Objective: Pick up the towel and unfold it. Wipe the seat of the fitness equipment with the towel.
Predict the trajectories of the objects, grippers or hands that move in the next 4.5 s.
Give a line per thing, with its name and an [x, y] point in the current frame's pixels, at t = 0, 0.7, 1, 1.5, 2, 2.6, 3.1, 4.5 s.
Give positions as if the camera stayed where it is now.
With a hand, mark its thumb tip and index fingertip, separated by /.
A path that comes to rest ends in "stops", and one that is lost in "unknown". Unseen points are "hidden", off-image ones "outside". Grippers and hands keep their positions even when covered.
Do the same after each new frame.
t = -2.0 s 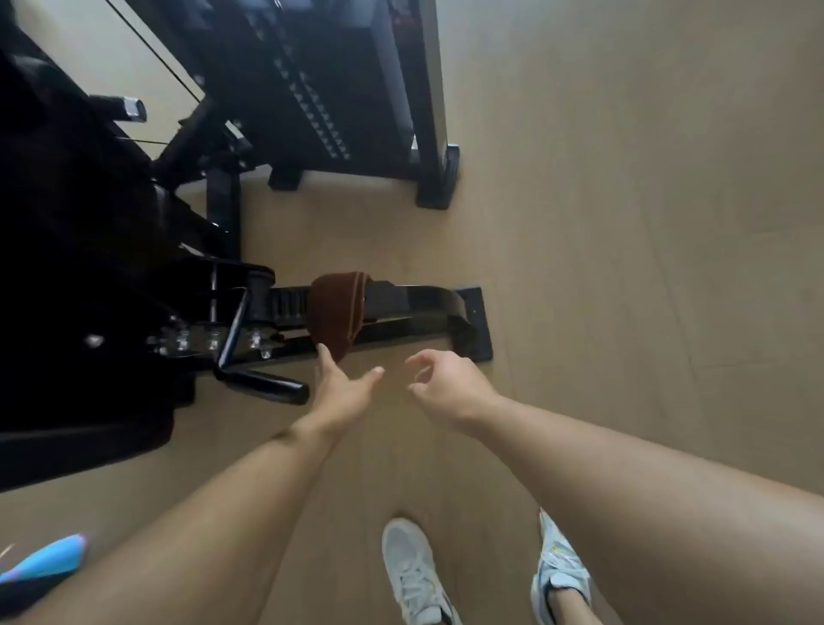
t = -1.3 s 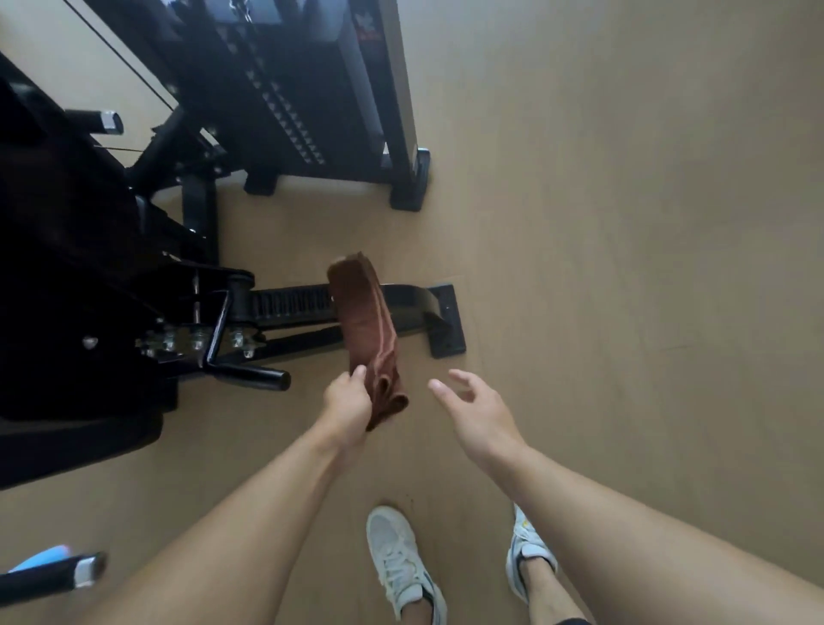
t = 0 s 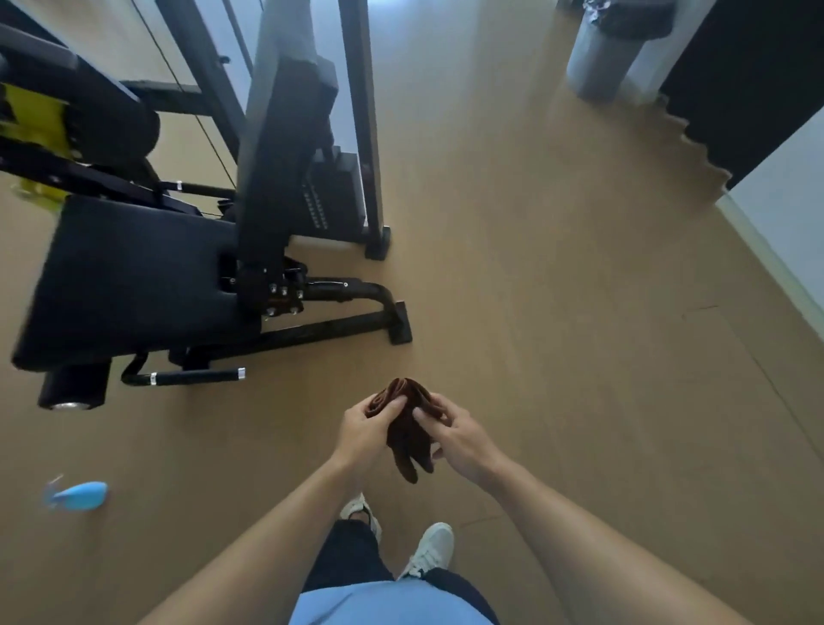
brown towel: [407, 427] [190, 446] [104, 452] [97, 369] [121, 316] [76, 297] [103, 289] [164, 306]
left hand: [403, 398]/[408, 400] [197, 434]/[209, 442] [119, 418]/[140, 423] [105, 357]/[123, 370] [121, 367]/[118, 371] [46, 305]/[23, 289] [107, 301]/[92, 283] [167, 321]/[164, 300]
right hand: [418, 410]/[410, 399] [188, 419]/[185, 423] [116, 416]/[127, 406] [107, 334]/[114, 342] [151, 258]/[153, 267] [117, 285]/[130, 263] [116, 294]/[116, 273] [172, 326]/[181, 309]

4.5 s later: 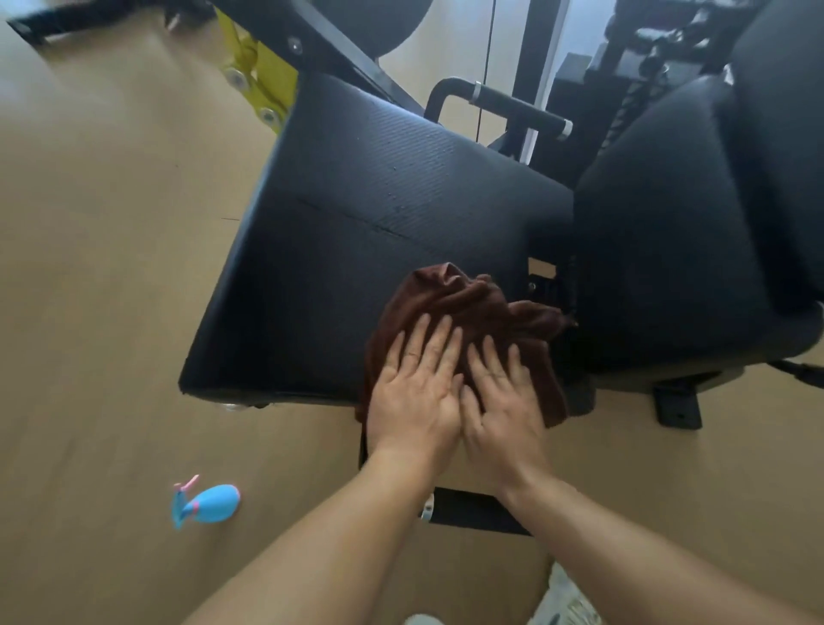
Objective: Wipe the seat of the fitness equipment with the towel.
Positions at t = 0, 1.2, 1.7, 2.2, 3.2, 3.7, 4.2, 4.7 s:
brown towel: [466, 338] [419, 342] [421, 363] [422, 312] [466, 371] [524, 350] [403, 349] [372, 273]
left hand: [459, 369]/[452, 317] [437, 409]/[430, 349] [340, 325]/[332, 321] [312, 197]/[319, 192] [461, 382]/[433, 329] [526, 345]/[510, 294] [384, 355]/[376, 318] [349, 277]/[330, 214]
right hand: [462, 381]/[470, 338] [465, 422]/[463, 370] [477, 327]/[464, 284] [501, 206]/[508, 206] [491, 380]/[513, 337] [544, 357]/[573, 317] [414, 355]/[404, 303] [366, 277]/[360, 227]

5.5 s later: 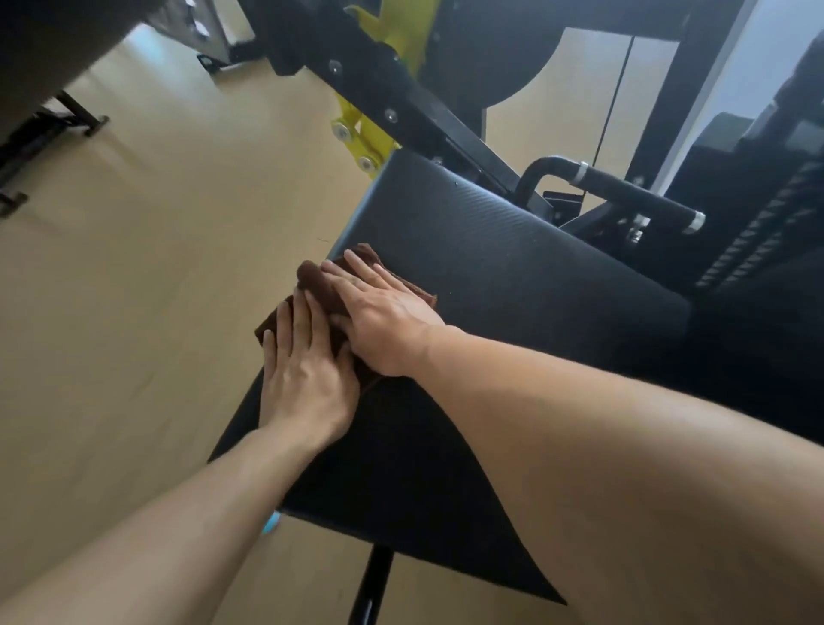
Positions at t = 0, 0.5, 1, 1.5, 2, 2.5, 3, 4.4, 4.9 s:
brown towel: [335, 309] [411, 179] [437, 213] [489, 321] [514, 279] [538, 213] [544, 218] [625, 284] [641, 265]
left hand: [344, 334]/[302, 285] [420, 204]/[394, 159] [444, 236]/[427, 191] [487, 356]/[479, 292] [516, 306]/[505, 249] [532, 233]/[535, 187] [537, 243]/[536, 193] [601, 296]/[624, 256] [617, 272]/[637, 241]
right hand: [330, 303]/[320, 259] [414, 177]/[412, 143] [442, 229]/[441, 179] [490, 348]/[497, 277] [512, 285]/[523, 240] [536, 216]/[537, 207] [547, 224]/[552, 204] [616, 291]/[660, 271] [634, 270]/[655, 266]

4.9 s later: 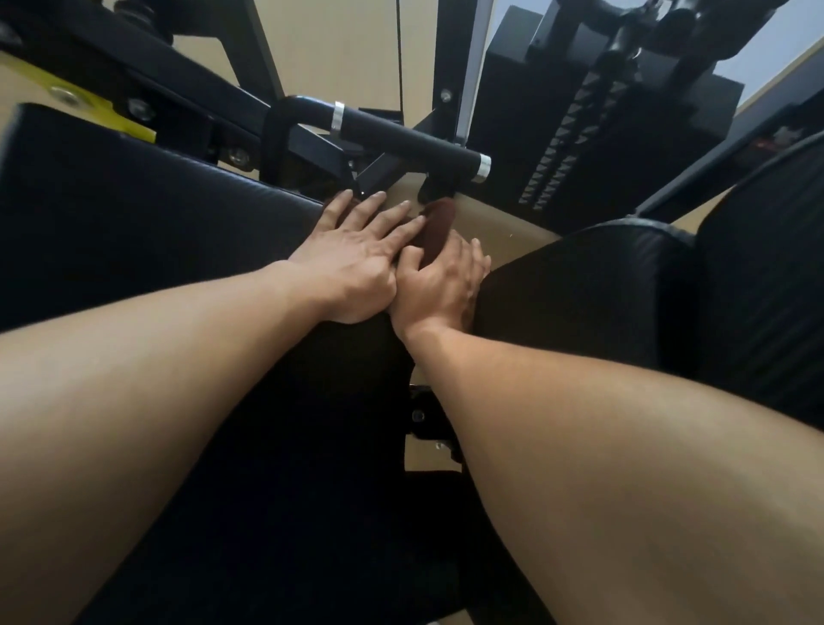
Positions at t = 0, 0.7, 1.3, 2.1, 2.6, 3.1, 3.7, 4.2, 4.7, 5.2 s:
brown towel: [429, 236] [409, 299] [377, 496] [383, 519] [395, 597] outside outside outside outside outside
left hand: [401, 254]/[422, 207] [394, 333]/[405, 271] [389, 567]/[382, 482] [392, 596]/[391, 514] outside/[405, 583] outside outside outside outside outside
right hand: [421, 245]/[448, 230] [409, 319]/[445, 272] [399, 518]/[409, 454] [400, 544]/[426, 471] [411, 614]/[424, 541] outside outside outside outside outside

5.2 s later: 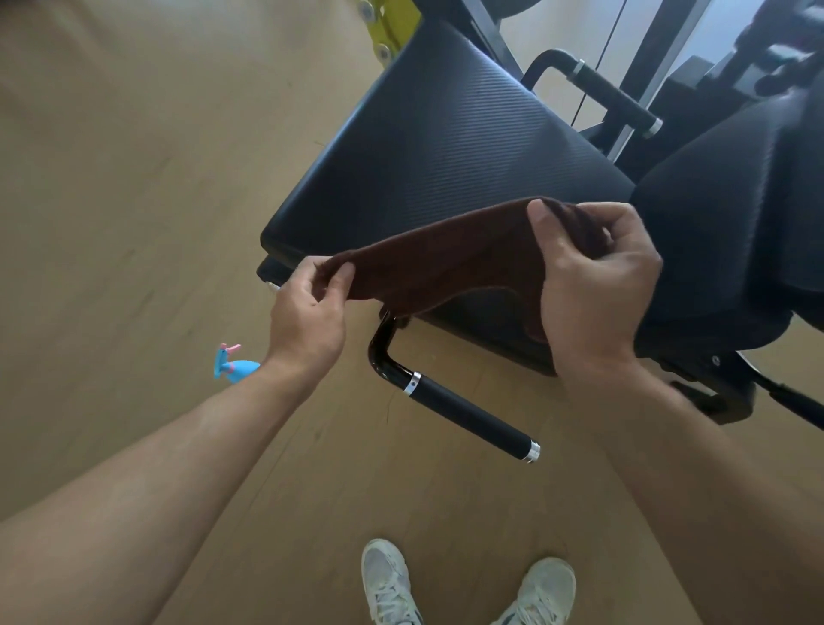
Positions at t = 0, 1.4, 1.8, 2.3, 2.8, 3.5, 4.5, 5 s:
brown towel: [451, 258] [436, 219] [520, 289] [482, 282] [481, 194] [453, 182] [431, 171] [400, 138]
left hand: [343, 259]/[346, 260] [426, 221]/[419, 174] [523, 297]/[527, 249] [477, 299]/[486, 255] [471, 193]/[481, 157] [420, 173]/[404, 145] [437, 167]/[405, 137] [428, 170]/[402, 119]
right hand: [540, 204]/[561, 214] [454, 236]/[477, 208] [537, 328]/[569, 303] [473, 316]/[489, 290] [504, 167]/[533, 139] [443, 163]/[478, 139] [432, 155]/[416, 136] [388, 137]/[370, 105]

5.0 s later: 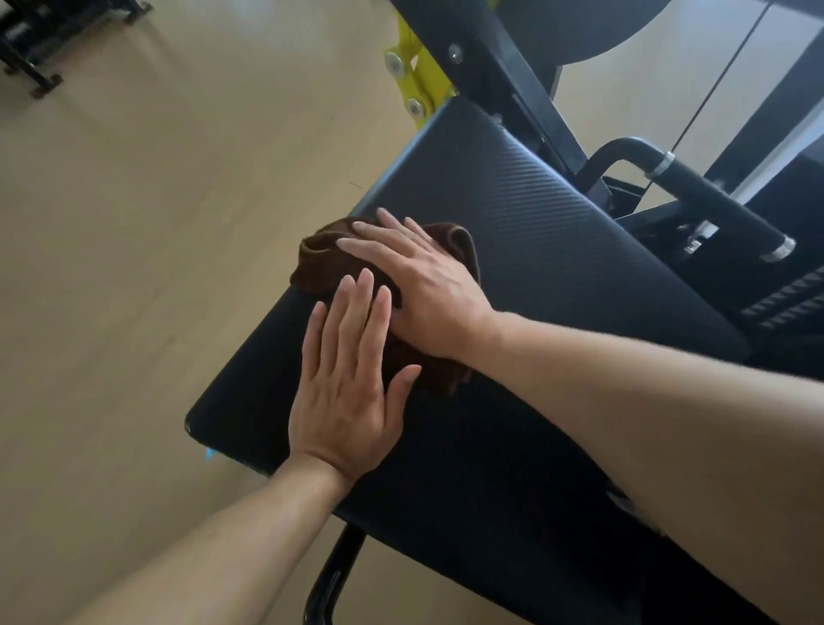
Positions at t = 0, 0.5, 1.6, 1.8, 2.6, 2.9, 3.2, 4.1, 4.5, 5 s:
brown towel: [386, 283] [437, 183] [478, 286] [533, 239] [645, 340] [610, 274] [656, 326] [506, 623] outside outside
left hand: [412, 356]/[377, 284] [437, 376]/[408, 298] [437, 344]/[438, 284] [509, 268]/[505, 225] [589, 273]/[596, 228] [591, 273]/[598, 223] [584, 274]/[586, 226] outside outside outside
right hand: [368, 287]/[348, 239] [459, 159]/[442, 117] [491, 263]/[485, 224] [560, 223]/[566, 189] [671, 345]/[717, 321] [637, 249]/[651, 221] [686, 336]/[732, 301] outside/[532, 558] outside outside

